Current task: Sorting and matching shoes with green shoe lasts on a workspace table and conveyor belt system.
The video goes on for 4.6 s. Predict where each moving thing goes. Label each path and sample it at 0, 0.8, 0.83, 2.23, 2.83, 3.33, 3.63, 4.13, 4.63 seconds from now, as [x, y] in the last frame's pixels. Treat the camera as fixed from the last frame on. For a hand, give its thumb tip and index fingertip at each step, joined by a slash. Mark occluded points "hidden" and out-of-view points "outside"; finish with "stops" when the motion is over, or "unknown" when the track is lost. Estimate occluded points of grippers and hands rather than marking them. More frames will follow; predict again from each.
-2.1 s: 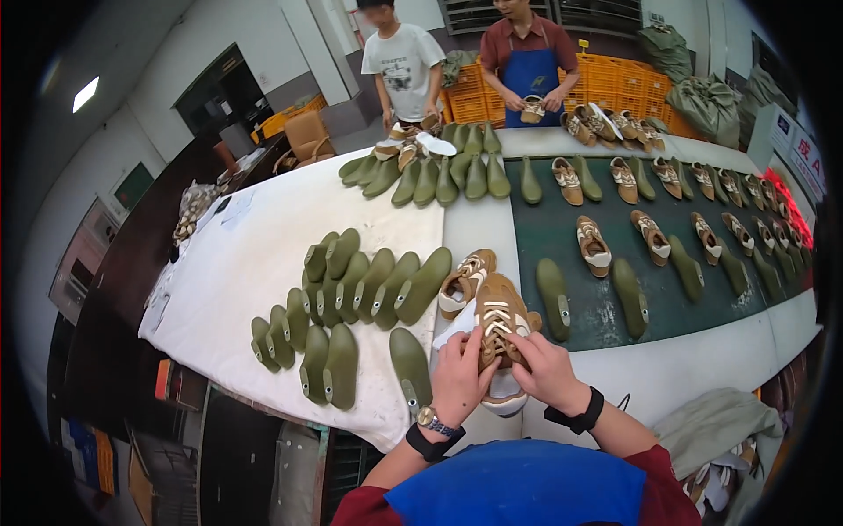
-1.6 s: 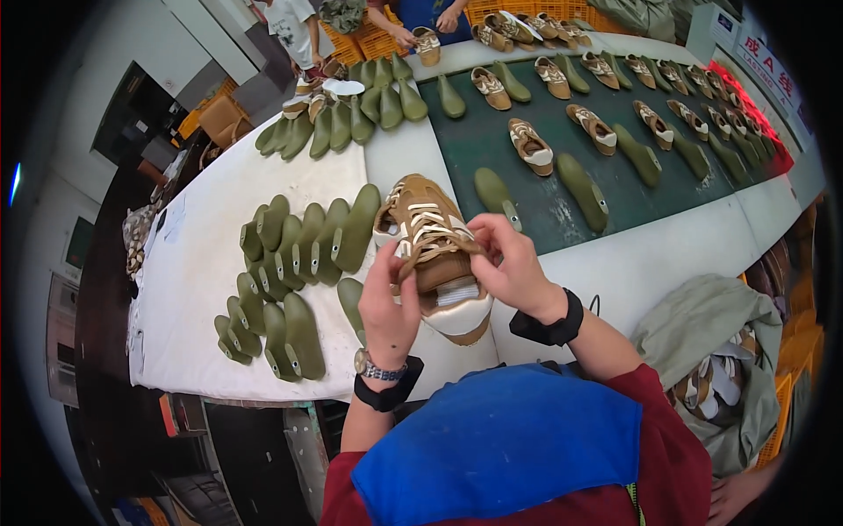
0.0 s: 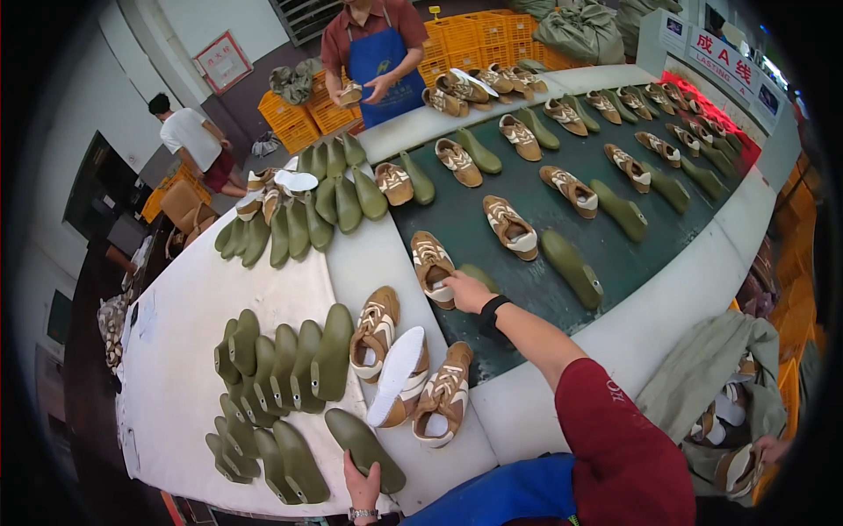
brown sneaker with white stripes: [374, 333] [374, 333] [374, 333] [408, 411] [401, 416] [410, 407] [404, 412] [403, 417] [422, 426]
brown sneaker with white stripes: [400, 377] [400, 377] [400, 377] [400, 377] [400, 377] [400, 377] [400, 377] [464, 417] [475, 423]
brown sneaker with white stripes: [444, 393] [444, 393] [444, 393] [507, 399] [538, 459] [538, 459] [538, 459] [538, 459] [524, 419]
left hand: [376, 466]/[347, 452] [368, 455]/[339, 440] [367, 450]/[339, 434] [451, 426]/[436, 414] [448, 425]/[434, 413] [449, 424]/[436, 413] [450, 423]/[438, 413] [446, 436]/[433, 424] [462, 437]/[447, 415]
right hand: [456, 295]/[445, 284] [490, 343]/[490, 318] [485, 356]/[484, 335] [516, 430]/[514, 415] [622, 495]/[604, 498] outside [663, 525]/outside [475, 440]/[485, 403] [527, 399]/[537, 377]

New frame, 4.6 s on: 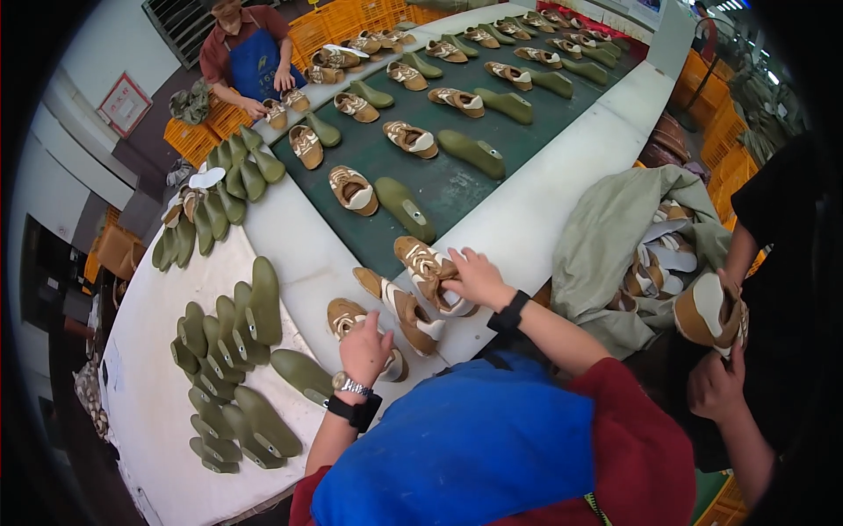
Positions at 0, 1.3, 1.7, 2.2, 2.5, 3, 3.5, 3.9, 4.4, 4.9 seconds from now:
brown sneaker with white stripes: [433, 275] [445, 292] stops
green shoe last: [302, 376] [302, 376] [302, 376] [317, 380] [301, 382] [373, 211] [368, 244] [378, 241] stops
green shoe last: [267, 421] [267, 421] [267, 421] [267, 421] [267, 421] [267, 421] [270, 431] [316, 393] [364, 236] [364, 236]
left hand: [398, 334]/[378, 318] [367, 340]/[360, 329] [345, 364]/[328, 353] [345, 394]/[309, 395] [313, 403]/[298, 393] [407, 283]/[385, 250] [283, 440]/[254, 441] [321, 407]/[307, 412] [260, 309]/[240, 314] [258, 335]/[246, 345]
right hand: [448, 279]/[449, 256] [542, 231]/[568, 216] [492, 243]/[489, 231] [388, 383]/[381, 380] [362, 352]/[343, 341] [367, 200]/[369, 202] [380, 253]/[366, 227] [381, 255]/[369, 228] [391, 250]/[378, 225] [390, 249]/[375, 224]

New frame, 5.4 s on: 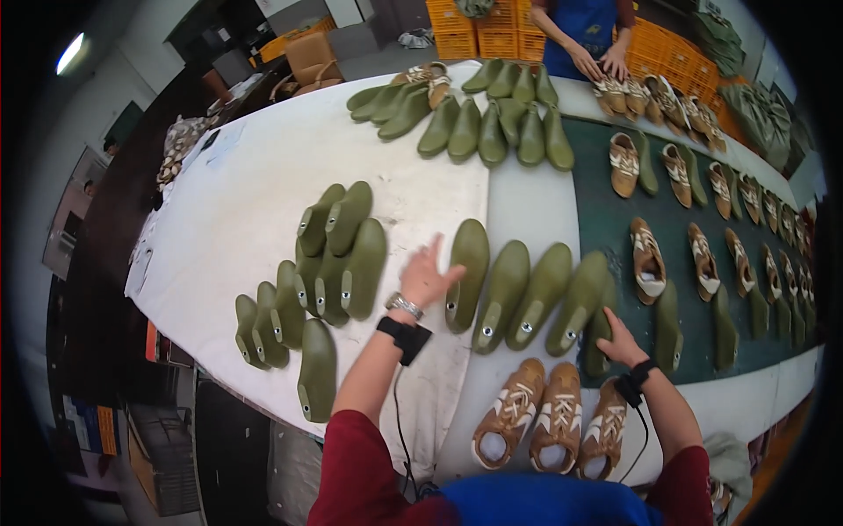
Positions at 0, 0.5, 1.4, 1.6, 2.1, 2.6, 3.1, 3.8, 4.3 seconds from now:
green shoe last: [601, 326] [601, 327] [602, 327] [612, 339] [659, 346] [666, 361] stops
green shoe last: [578, 302] [578, 302] [578, 302] [578, 302] [578, 302] [589, 299] [574, 277] [560, 329] [448, 420]
green shoe last: [316, 370] [316, 370] [316, 370] [325, 365] [358, 380] [400, 393] [402, 389] [404, 389] [404, 406]
green shoe last: [348, 217] [351, 214] [395, 271] [399, 281] stops
green shoe last: [319, 218] [330, 203] [358, 266] [366, 278] stops
left hand: [454, 270]/[433, 235] [346, 224]/[323, 229] [399, 303]/[379, 278] [337, 355]/[309, 328] [358, 406]/[336, 395] [396, 420]/[376, 407] [396, 419]/[375, 405] [397, 415]/[372, 392] [399, 417]/[372, 396]
right hand: [600, 343]/[607, 306] [604, 349]/[612, 313] [606, 345]/[612, 309] [613, 346]/[620, 311] [601, 326]/[614, 309] [569, 315]/[598, 292] [541, 308]/[574, 280] [545, 356]/[544, 317] [493, 397]/[497, 359]

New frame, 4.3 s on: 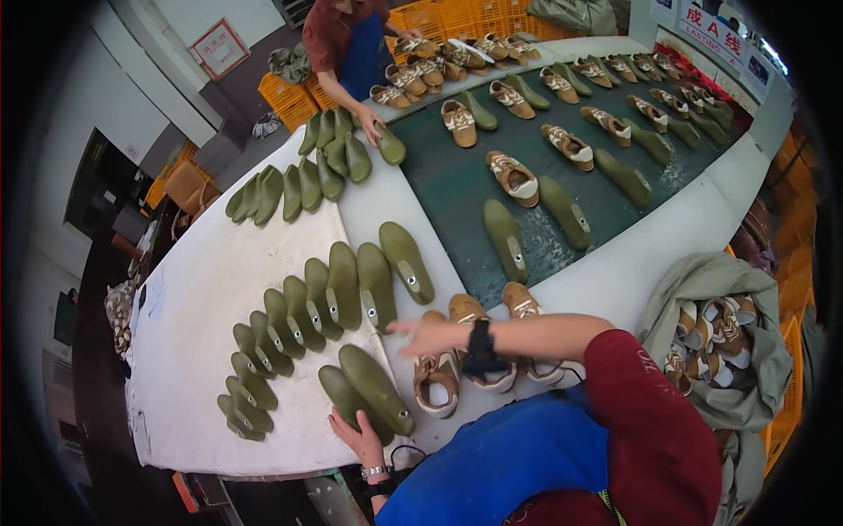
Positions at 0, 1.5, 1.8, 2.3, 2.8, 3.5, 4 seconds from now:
brown sneaker with white stripes: [533, 334] [513, 316] [515, 326] [490, 291] [434, 216] [449, 201] [449, 201]
left hand: [360, 417]/[334, 413] [472, 326]/[452, 299] [443, 285]/[440, 272] [404, 319]/[403, 311] [386, 413]/[358, 400] [364, 414]/[340, 407] [380, 399]/[358, 395]
right hand: [401, 356]/[396, 330] [546, 354]/[541, 349] [584, 306]/[541, 323] [523, 289]/[514, 299] [449, 234]/[448, 233] [504, 320]/[494, 314] [496, 360]/[487, 335]

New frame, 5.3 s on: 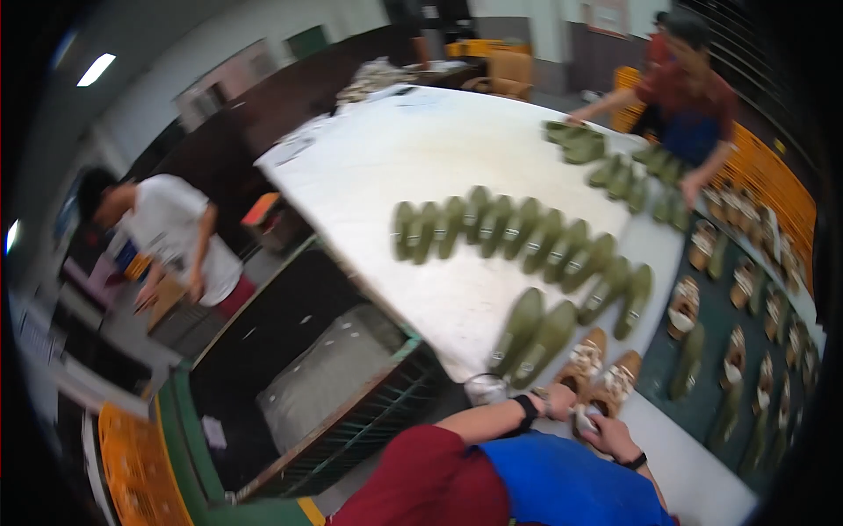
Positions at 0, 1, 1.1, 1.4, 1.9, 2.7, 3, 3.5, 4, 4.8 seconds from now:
brown sneaker with white stripes: [611, 388] [609, 390] [610, 391] [608, 390] [608, 390] [630, 406] stops
brown sneaker with white stripes: hidden hidden hidden hidden hidden outside outside outside [639, 424] [646, 473]
left hand: [560, 417]/[563, 406] [556, 422]/[552, 404] [556, 422]/[552, 404] [558, 425]/[554, 408] [547, 385]/[559, 358] [509, 343]/[498, 321] [534, 356]/[525, 342] [595, 404]/[609, 374] [609, 435]/[618, 420] [638, 484]/[668, 469]
right hand: [581, 433]/[585, 418] [572, 432]/[584, 424] [572, 433]/[584, 424] [572, 435]/[584, 426] [578, 434]/[590, 428] outside outside outside [617, 434]/[632, 431] outside

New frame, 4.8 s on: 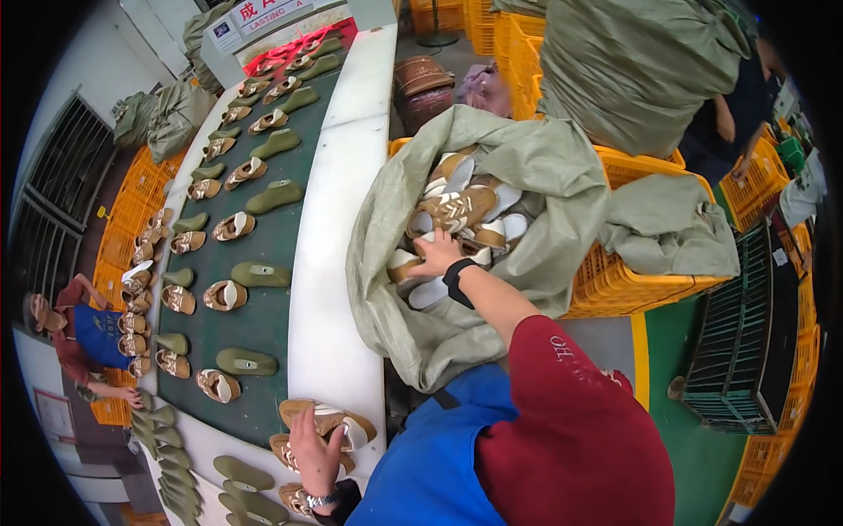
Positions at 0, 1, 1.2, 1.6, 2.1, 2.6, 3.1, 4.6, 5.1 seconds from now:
brown sneaker with white stripes: [419, 260] [453, 262] [419, 248] [323, 401] [326, 391] [324, 390] [324, 390] hidden hidden
brown sneaker with white stripes: hidden [490, 251] [457, 241] [312, 371] [319, 350] [327, 348] [327, 348] hidden hidden
bunch of brown sneakers: hidden hidden hidden hidden hidden [474, 252] [459, 259] [270, 383] [301, 397]
left hand: [339, 433]/[309, 410] [348, 408]/[325, 386] [338, 428]/[314, 410] [347, 451]/[316, 444] [368, 413]/[352, 406] [360, 420]/[343, 408] [360, 423]/[345, 409] [221, 452]/[239, 420] [326, 451]/[312, 445]
right hand: [412, 273]/[418, 242] [465, 245]/[473, 250] [437, 232]/[440, 236] [372, 404]/[362, 393] [362, 346]/[349, 339] [458, 286]/[440, 268] [431, 276]/[431, 271] [310, 388]/[305, 384] [316, 372]/[300, 383]

